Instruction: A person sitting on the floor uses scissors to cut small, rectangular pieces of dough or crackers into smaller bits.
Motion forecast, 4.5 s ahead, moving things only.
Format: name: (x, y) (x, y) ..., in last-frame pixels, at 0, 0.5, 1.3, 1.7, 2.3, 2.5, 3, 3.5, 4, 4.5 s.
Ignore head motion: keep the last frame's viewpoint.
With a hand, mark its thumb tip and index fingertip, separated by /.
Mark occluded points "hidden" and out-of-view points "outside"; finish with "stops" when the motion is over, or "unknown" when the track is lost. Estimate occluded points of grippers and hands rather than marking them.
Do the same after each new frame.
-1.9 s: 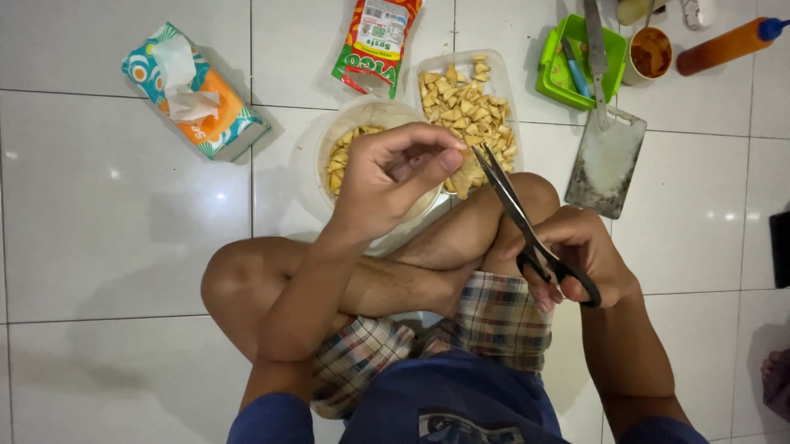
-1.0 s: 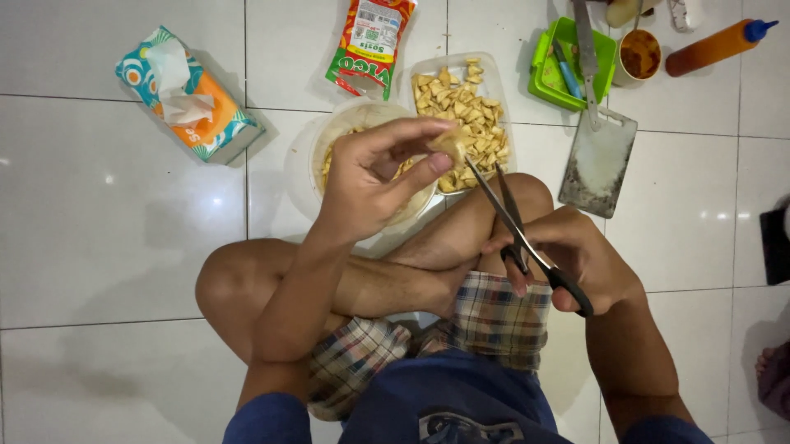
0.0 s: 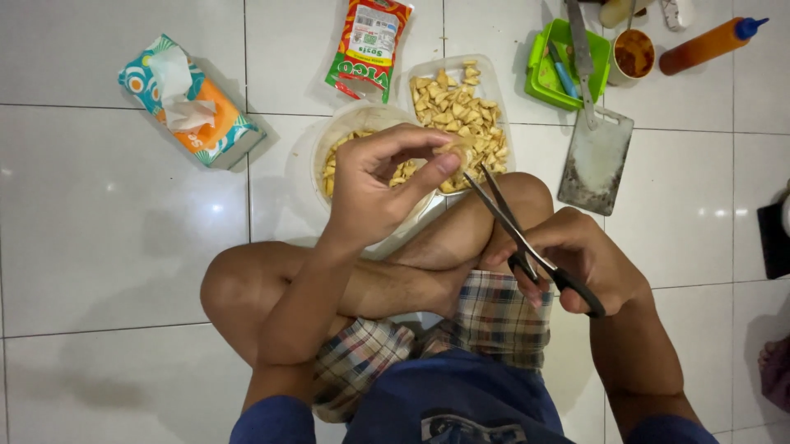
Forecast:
black-handled scissors: (521, 239) (558, 182) (510, 159) (497, 154) (493, 150) (479, 159) (479, 160) (506, 218) (504, 228) (507, 234)
small yellow dough piece: (456, 154) (541, 97) (475, 128) hidden hidden hidden hidden hidden hidden hidden
small yellow dough piece: hidden hidden hidden hidden hidden hidden (379, 144) (441, 141) stops
left hand: (458, 164)/(453, 142) (447, 134)/(448, 113) (367, 154)/(367, 144) (352, 179)/(349, 180) (349, 159)/(344, 159) (341, 158)/(339, 156) (385, 146)/(398, 142) (431, 154)/(425, 134) (438, 163)/(434, 144) (439, 168)/(435, 141)
right hand: (578, 309)/(498, 262) (550, 210)/(533, 223) (502, 185)/(523, 154) (494, 187)/(506, 151) (491, 190)/(495, 150) (474, 197)/(480, 154) (477, 203)/(481, 154) (524, 267)/(484, 223) (552, 290)/(489, 252) (563, 290)/(496, 261)

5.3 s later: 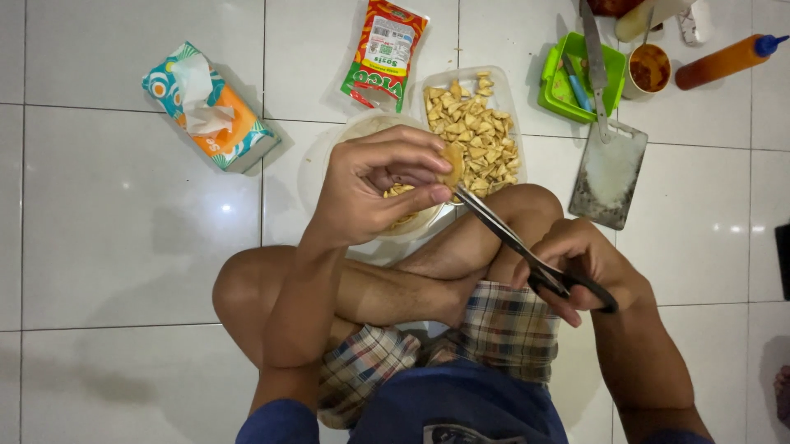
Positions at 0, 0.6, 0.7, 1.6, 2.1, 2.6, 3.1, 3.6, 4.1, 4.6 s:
black-handled scissors: (525, 252) (532, 249) (537, 249) (539, 247) (527, 248) (532, 247) (527, 247) (562, 225) (590, 216) (549, 200)
small yellow dough piece: (452, 164) (464, 170) (471, 173) (461, 188) (466, 177) (469, 180) (468, 177) (457, 139) hidden hidden
left hand: (446, 193)/(447, 166) (462, 198)/(457, 167) (468, 201)/(464, 172) (453, 208)/(466, 180) (463, 182)/(481, 161) (465, 184)/(483, 163) (469, 173)/(484, 157) (457, 141)/(460, 127) (419, 106)/(427, 85) (372, 204)/(367, 188)
right hand: (587, 300)/(524, 290) (599, 320)/(518, 293) (607, 314)/(519, 288) (617, 314)/(527, 289) (603, 318)/(511, 287) (619, 309)/(520, 291) (604, 299)/(514, 266) (611, 276)/(550, 242) (636, 271)/(571, 232) (550, 259)/(527, 195)

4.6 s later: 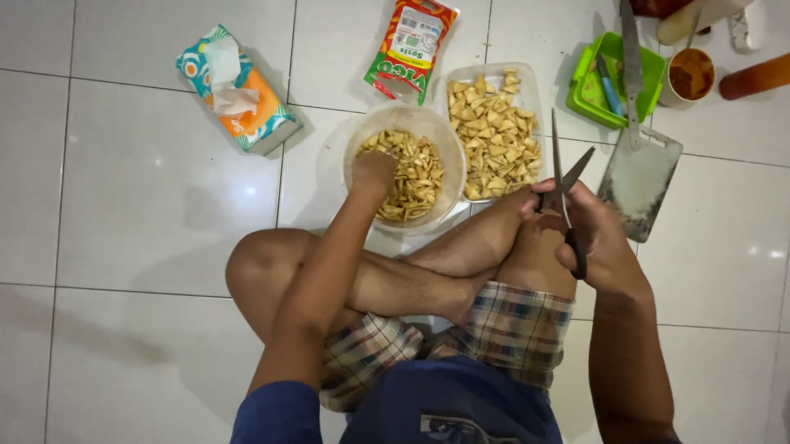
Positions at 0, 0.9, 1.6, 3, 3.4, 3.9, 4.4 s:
black-handled scissors: (559, 194) (549, 202) (553, 203) (552, 206) (538, 224) (526, 242) (532, 247)
small yellow dough piece: hidden hidden hidden hidden (459, 129) (468, 142) (473, 142)
left hand: (386, 192)/(382, 176) (385, 161)/(384, 151) (384, 164)/(382, 158) (420, 143)/(431, 133) (455, 136)/(455, 108) (464, 169)/(463, 132) (467, 174)/(471, 130)
right hand: (553, 252)/(537, 188) (554, 263)/(524, 198) (556, 264)/(528, 199) (552, 264)/(528, 199) (557, 291)/(512, 225) (577, 312)/(505, 255) (601, 311)/(508, 272)

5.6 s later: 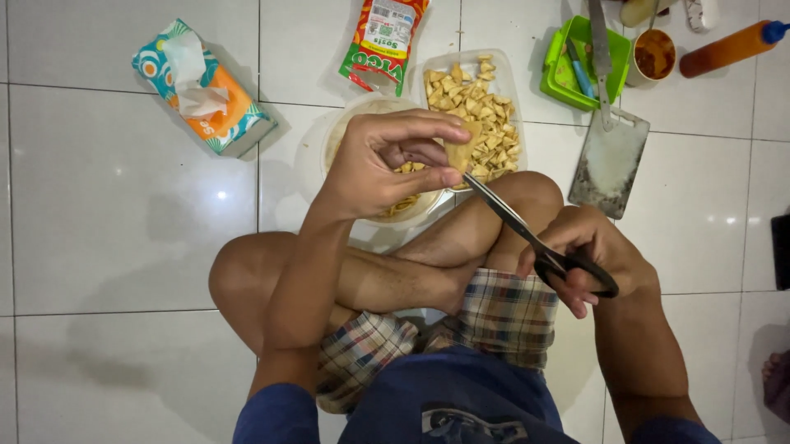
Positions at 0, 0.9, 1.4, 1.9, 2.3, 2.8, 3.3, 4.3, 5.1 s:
black-handled scissors: (533, 241) (526, 239) (532, 233) (535, 232) (537, 233) (555, 177) (593, 168) (526, 201) (520, 229)
small yellow dough piece: (462, 147) (473, 135) (480, 146) (485, 158) (471, 167) hidden hidden hidden hidden
left hand: (457, 179)/(461, 135) (467, 158)/(469, 131) (473, 161)/(469, 138) (481, 172)/(479, 143) (466, 187)/(465, 166) (489, 150)/(492, 103) (373, 136)/(375, 122) (442, 132)/(433, 100) (457, 158)/(452, 115)
right hand: (584, 281)/(527, 279) (567, 294)/(519, 275) (598, 293)/(517, 271) (598, 297)/(515, 270) (588, 290)/(534, 280) (543, 211)/(545, 168) (563, 214)/(578, 174) (529, 268)/(507, 200) (573, 301)/(516, 256)

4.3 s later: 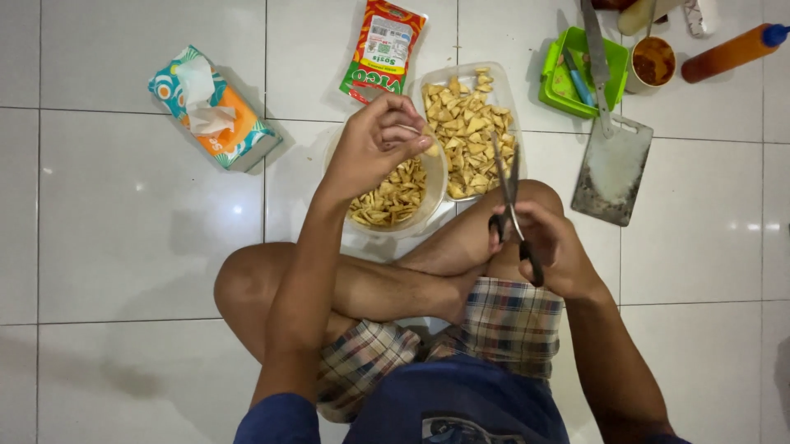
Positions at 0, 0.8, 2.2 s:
black-handled scissors: (510, 207) (498, 234) (488, 213)
small yellow dough piece: (430, 143) (430, 147) (443, 133)
left hand: (427, 142)/(418, 112) (432, 166)/(426, 126) (451, 165)/(438, 136)
right hand: (512, 272)/(493, 207) (548, 303)/(498, 261) (472, 275)/(483, 208)

